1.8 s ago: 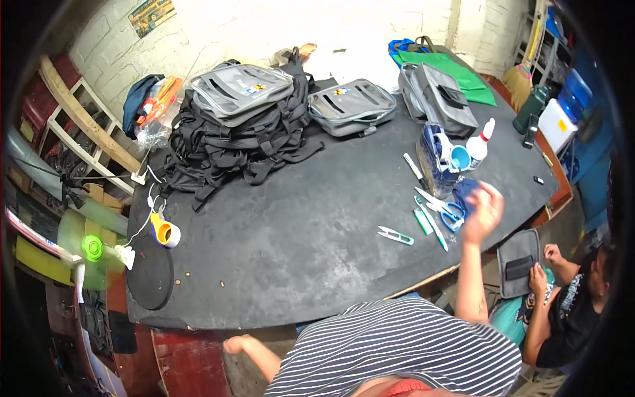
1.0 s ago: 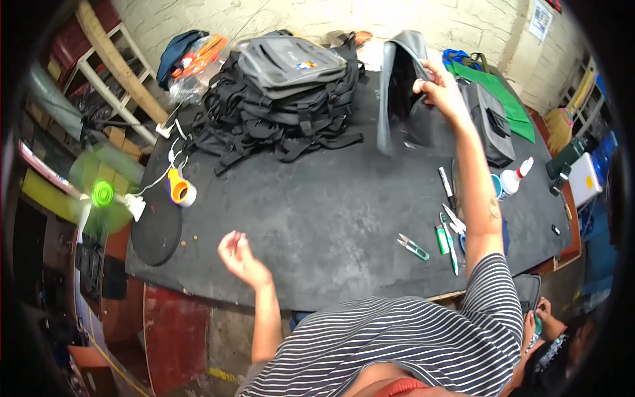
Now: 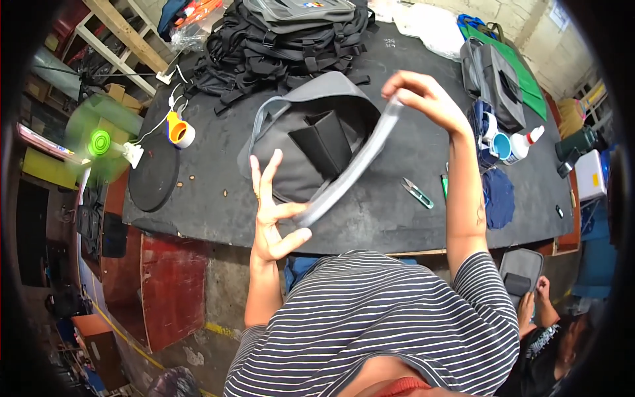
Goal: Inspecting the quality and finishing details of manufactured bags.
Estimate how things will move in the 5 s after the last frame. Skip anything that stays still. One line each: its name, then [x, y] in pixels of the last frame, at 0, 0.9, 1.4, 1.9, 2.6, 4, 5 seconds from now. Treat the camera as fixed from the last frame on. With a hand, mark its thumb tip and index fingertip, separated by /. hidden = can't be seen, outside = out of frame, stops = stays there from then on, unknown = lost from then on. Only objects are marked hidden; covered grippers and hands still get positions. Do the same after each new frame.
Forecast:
gray zippered bag with clear front panel: [316, 147] [345, 171] [342, 163] [346, 165] [357, 132] [335, 141] [330, 177]
left hand: [307, 238]/[311, 210] [304, 220]/[332, 188] [361, 140]/[371, 137] [364, 178]/[374, 172] [331, 255]/[343, 211] [274, 144]/[274, 157] [363, 148]/[373, 133]
right hand: [395, 98]/[389, 95] [447, 206]/[438, 192] [396, 253]/[377, 249] [401, 245]/[381, 242] [411, 170]/[426, 145] [397, 79]/[402, 99] [369, 114]/[359, 105]

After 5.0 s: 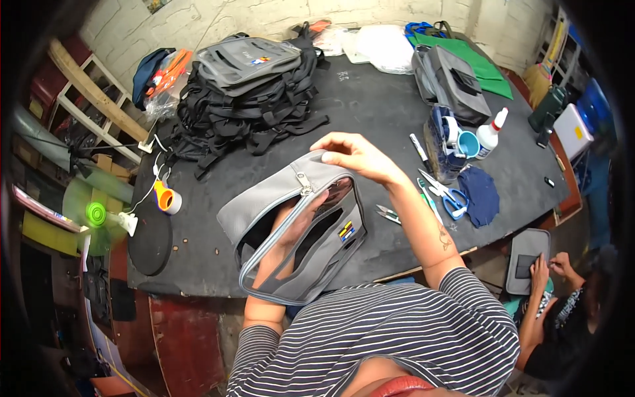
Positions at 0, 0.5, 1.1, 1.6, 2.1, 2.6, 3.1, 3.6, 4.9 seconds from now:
gray zippered bag with clear front panel: [296, 226] [339, 193] [322, 199] [301, 210] [295, 184] [315, 170] [322, 153] [325, 155] [303, 182]
left hand: [323, 193]/[332, 176] [312, 129]/[331, 117] [320, 172]/[353, 161] [290, 178]/[309, 155] [297, 170]/[312, 150] [239, 214]/[253, 196] [274, 188]/[273, 179] [278, 197]/[281, 188] [298, 157]/[312, 150]
right hand: [323, 160]/[314, 153] [375, 153]/[367, 155] [375, 146]/[364, 145] [360, 166]/[342, 158] [350, 201]/[341, 206] [382, 170]/[372, 162] [382, 181]/[380, 165] [388, 177]/[386, 175] [330, 87]/[319, 93]

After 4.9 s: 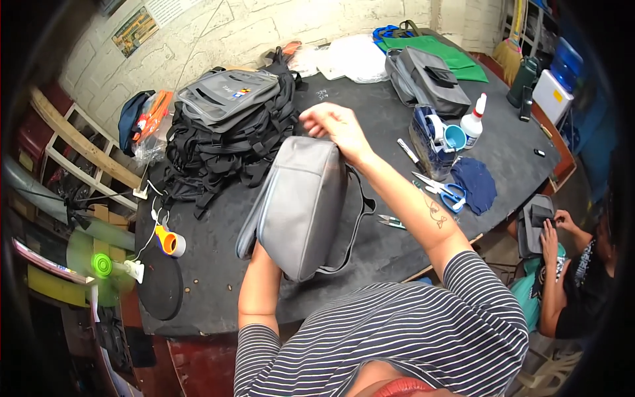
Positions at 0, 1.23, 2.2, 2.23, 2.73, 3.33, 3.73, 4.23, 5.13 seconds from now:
gray zippered bag with clear front panel: [303, 206] [295, 203] [298, 231] [298, 231] [310, 211] [328, 185] [336, 187] [330, 186] [304, 207]
left hand: [293, 184]/[304, 175] [290, 187]/[302, 176] [298, 191]/[311, 179] [300, 192]/[313, 180] [306, 197]/[320, 185] [294, 212]/[304, 204] [267, 206]/[283, 191] [259, 212]/[270, 193] [230, 205]/[245, 180]
right hand: [312, 111]/[302, 118] [469, 172]/[465, 148] [372, 186]/[355, 168] [372, 186]/[354, 169] [358, 173]/[355, 153] [389, 164]/[374, 163] [403, 163]/[393, 165] [398, 171]/[390, 170] [386, 203]/[392, 194]

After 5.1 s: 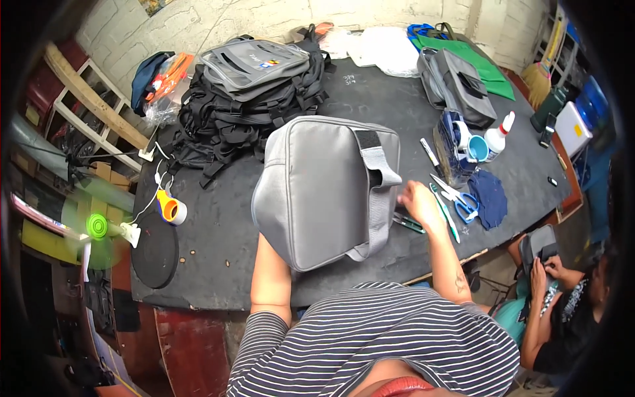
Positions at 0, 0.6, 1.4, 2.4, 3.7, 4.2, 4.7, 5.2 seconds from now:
gray zippered bag with clear front panel: [322, 191] [328, 165] [334, 166] [347, 164] [349, 142] [350, 143] [350, 145] [337, 167]
green thread snips: [409, 222] [441, 154] [473, 152] [431, 121] [407, 138] [407, 138] [419, 140] [425, 150]
left hand: [244, 177]/[264, 153] [294, 128]/[316, 111] [338, 138]/[353, 126] [317, 131]/[327, 133] [355, 130]/[355, 132] [355, 131]/[355, 132] [324, 138]/[316, 131] [277, 146]/[284, 148]
right hand: [402, 200]/[409, 192] [437, 148]/[435, 147] [425, 116]/[423, 137] [392, 124]/[397, 123] [382, 143]/[385, 133] [383, 142]/[386, 135] [392, 143]/[402, 129] [402, 151]/[400, 145]

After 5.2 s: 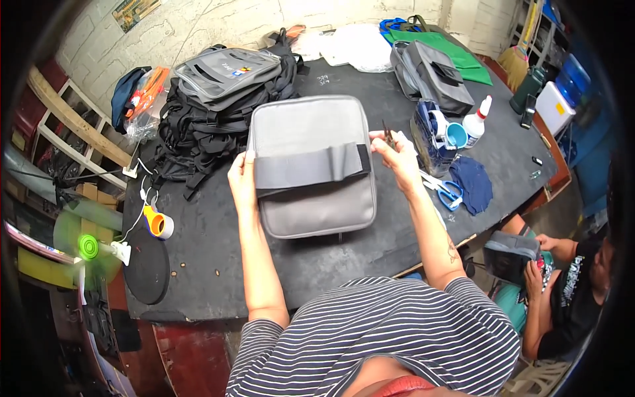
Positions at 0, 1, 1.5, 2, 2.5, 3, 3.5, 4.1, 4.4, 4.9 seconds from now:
gray zippered bag with clear front panel: [312, 167] [309, 190] [308, 190] [309, 190] [309, 188] [316, 183] [315, 184] [320, 186] [324, 182] [333, 195]
green thread snips: [390, 139] [369, 202] [365, 203] [363, 200] [371, 193] [368, 166] [364, 178] [389, 193] [402, 201] [402, 201]
left hand: [252, 152]/[259, 154] [344, 208]/[340, 207] [346, 210]/[341, 207] [341, 206]/[341, 208] [337, 247]/[337, 205] [361, 225]/[354, 204] [363, 222]/[354, 205] [276, 203]/[273, 196] [299, 214]/[293, 193] [296, 204]/[309, 198]
right hand: [375, 145]/[373, 139] [365, 214]/[367, 200] [363, 214]/[365, 203] [361, 210]/[364, 202] [373, 193]/[377, 187] [369, 164]/[374, 163] [370, 176]/[373, 174] [385, 200]/[390, 189] [377, 209]/[370, 204] [384, 192]/[376, 190]

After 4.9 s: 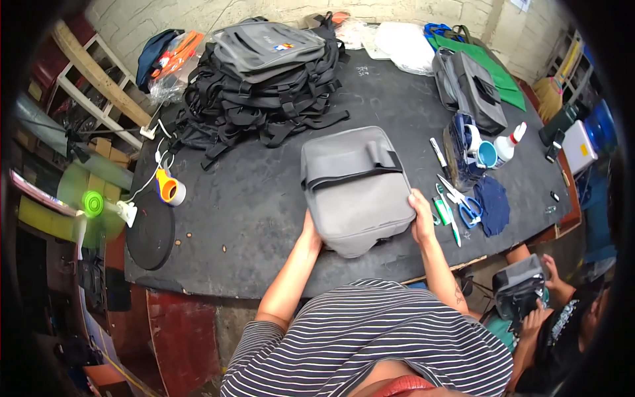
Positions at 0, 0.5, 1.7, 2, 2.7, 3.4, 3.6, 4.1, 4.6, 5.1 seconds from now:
gray zippered bag with clear front panel: [357, 191] [333, 180] [310, 187] [324, 199] [320, 204] [310, 196] [300, 189] [336, 169] [399, 173] [371, 172]
left hand: [317, 193]/[331, 189] [297, 161]/[331, 156] [257, 144]/[285, 106] [313, 166]/[341, 149] [304, 170]/[338, 153] [339, 173]/[336, 165] [318, 198]/[321, 186] [370, 146]/[382, 150] [361, 159]/[372, 124] [306, 153]/[338, 133]
right hand: [409, 198]/[401, 194] [410, 151]/[388, 144] [380, 158]/[379, 150] [375, 162]/[378, 169] [382, 197]/[364, 163] [381, 174]/[370, 166] [371, 205]/[366, 190] [389, 222]/[395, 218] [434, 181]/[439, 160] [424, 202]/[429, 183]

